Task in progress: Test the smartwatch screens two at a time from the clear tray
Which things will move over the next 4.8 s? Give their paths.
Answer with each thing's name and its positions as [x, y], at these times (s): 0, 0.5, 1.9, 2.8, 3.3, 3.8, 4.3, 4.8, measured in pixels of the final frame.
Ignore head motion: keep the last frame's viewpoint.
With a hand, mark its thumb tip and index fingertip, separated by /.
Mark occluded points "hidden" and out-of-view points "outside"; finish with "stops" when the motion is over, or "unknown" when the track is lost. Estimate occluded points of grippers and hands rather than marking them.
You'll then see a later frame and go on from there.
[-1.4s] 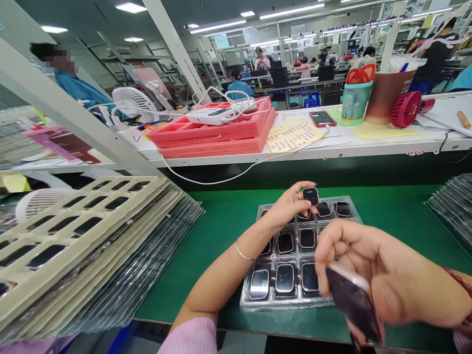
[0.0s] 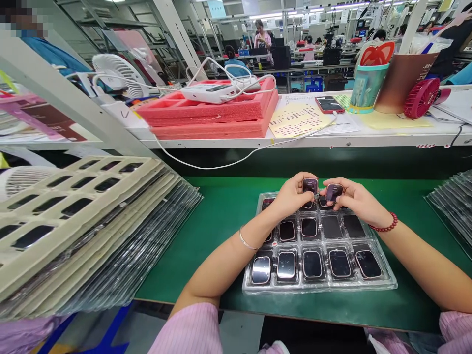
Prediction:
smartwatch with black screen: [310, 186] [311, 187] [313, 185] [316, 190] [313, 187] [320, 201] hidden hidden
smartwatch with black screen: [333, 193] [333, 193] [330, 187] [327, 191] [328, 189] [344, 203] [355, 230] [355, 230]
smartwatch with black screen: [261, 269] [261, 269] [261, 269] [261, 269] [261, 269] [261, 269] [261, 269] [275, 232]
smartwatch with black screen: [286, 265] [286, 265] [286, 265] [286, 265] [286, 265] [286, 265] [286, 265] [307, 232]
left hand: [313, 197]/[316, 181] [311, 195]/[317, 180] [317, 187]/[314, 171] [321, 192]/[319, 184] [315, 192]/[318, 182] [323, 197]/[325, 197] [298, 237]/[294, 239] [283, 236]/[280, 229]
right hand: [335, 202]/[323, 186] [332, 201]/[322, 187] [332, 188]/[326, 179] [329, 193]/[323, 184] [328, 193]/[323, 180] [339, 191]/[338, 196] [317, 245]/[316, 247] [302, 236]/[304, 227]

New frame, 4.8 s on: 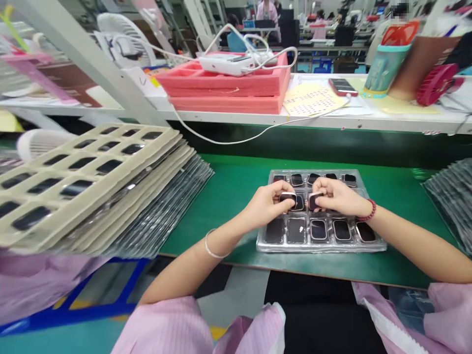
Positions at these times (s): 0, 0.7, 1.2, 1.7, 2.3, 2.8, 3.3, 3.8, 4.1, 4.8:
smartwatch with black screen: [288, 200] [315, 176] [309, 179] [310, 178] [311, 176] [310, 179] [312, 180] [311, 179] [311, 174] [306, 172]
smartwatch with black screen: [316, 202] [328, 176] [326, 177] [328, 177] [332, 179] [332, 181] [331, 183] [331, 181] [334, 179] [329, 177]
left hand: [295, 203]/[292, 198] [319, 174]/[317, 169] [317, 182]/[315, 178] unknown
right hand: [311, 205]/[312, 198] [329, 178]/[320, 169] [320, 178]/[317, 175] [322, 174]/[318, 175] [331, 182]/[323, 174] [328, 185]/[322, 180] [326, 185]/[321, 183] [327, 184]/[321, 180] [330, 176]/[325, 175] [328, 186]/[320, 175]

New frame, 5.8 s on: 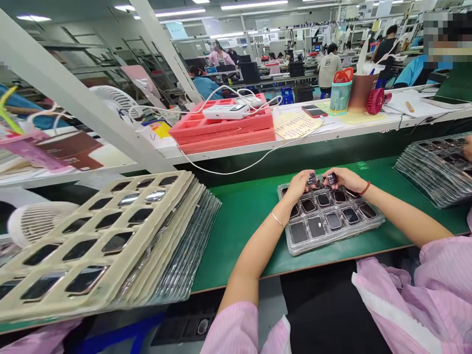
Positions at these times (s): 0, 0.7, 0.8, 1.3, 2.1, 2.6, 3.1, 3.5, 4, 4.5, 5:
smartwatch with black screen: [330, 179] [331, 172] [329, 168] [326, 174] stops
right hand: [330, 175]/[324, 177] [327, 170]/[322, 172] [325, 167]/[321, 169] [322, 172]/[317, 174] [321, 177]/[313, 173] [322, 178]/[313, 173] [323, 181]/[313, 173] [323, 179]/[313, 173] stops

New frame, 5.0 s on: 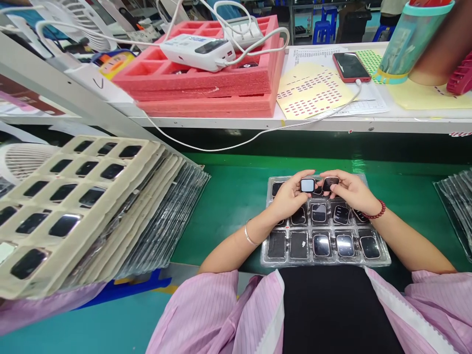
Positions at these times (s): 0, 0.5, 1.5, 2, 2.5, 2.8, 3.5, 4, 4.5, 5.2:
left hand: [310, 196]/[315, 173] [312, 196]/[315, 171] [316, 193]/[316, 177] [316, 188]/[316, 186] [315, 187]/[319, 179] [317, 195]/[316, 179] [315, 189]/[315, 189] [314, 192]/[316, 172] [318, 195]/[318, 184] [312, 192]/[316, 177]
right hand: [328, 188]/[320, 176] [329, 190]/[320, 172] [326, 194]/[316, 181] [327, 189]/[319, 187] [327, 193]/[322, 188] [326, 191]/[321, 181] [327, 192]/[323, 192] [326, 192]/[321, 186] [327, 191]/[318, 182] [326, 194]/[317, 183]

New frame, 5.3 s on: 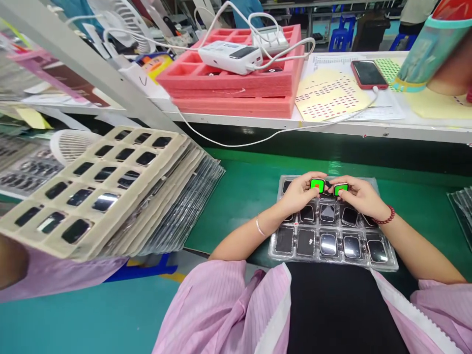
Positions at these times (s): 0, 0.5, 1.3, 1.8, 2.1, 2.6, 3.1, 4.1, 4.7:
smartwatch with black screen: [317, 185] [319, 185] [317, 185] [318, 175] [316, 175] [320, 184] [319, 181] [316, 172] [319, 185]
smartwatch with black screen: [341, 190] [340, 189] [336, 187] [346, 175] [346, 177] [341, 184] [341, 181] [350, 170] [344, 184]
left hand: [322, 192]/[327, 178] [324, 193]/[327, 176] [321, 195]/[325, 173] [314, 169]/[326, 176] [313, 169]/[324, 176] [326, 193]/[325, 174] [319, 195]/[325, 174] [312, 169]/[325, 176] [324, 192]/[327, 177]
right hand: [337, 194]/[328, 184] [336, 195]/[328, 182] [334, 197]/[327, 178] [352, 171]/[334, 175] [353, 172]/[334, 180] [337, 189]/[334, 178] [336, 191]/[333, 178] [357, 165]/[337, 173] [337, 191]/[334, 179]

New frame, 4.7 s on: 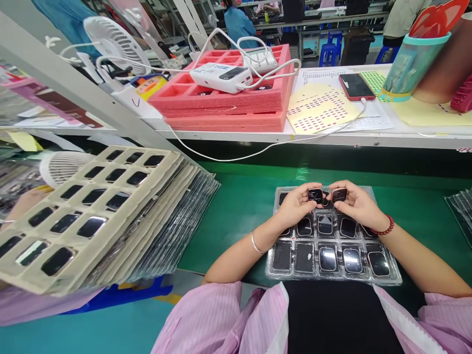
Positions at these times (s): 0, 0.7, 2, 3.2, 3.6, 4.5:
smartwatch with black screen: [315, 196] [316, 196] [315, 197] [314, 196] [322, 206] [320, 191]
left hand: [320, 203]/[323, 187] [320, 205]/[324, 186] [319, 204]/[323, 188] [316, 207]/[322, 184] [311, 213]/[337, 202] [326, 203]/[328, 179]
right hand: [333, 202]/[330, 190] [333, 203]/[330, 191] [334, 203]/[329, 191] [333, 206]/[327, 191] [340, 192]/[331, 182] unknown

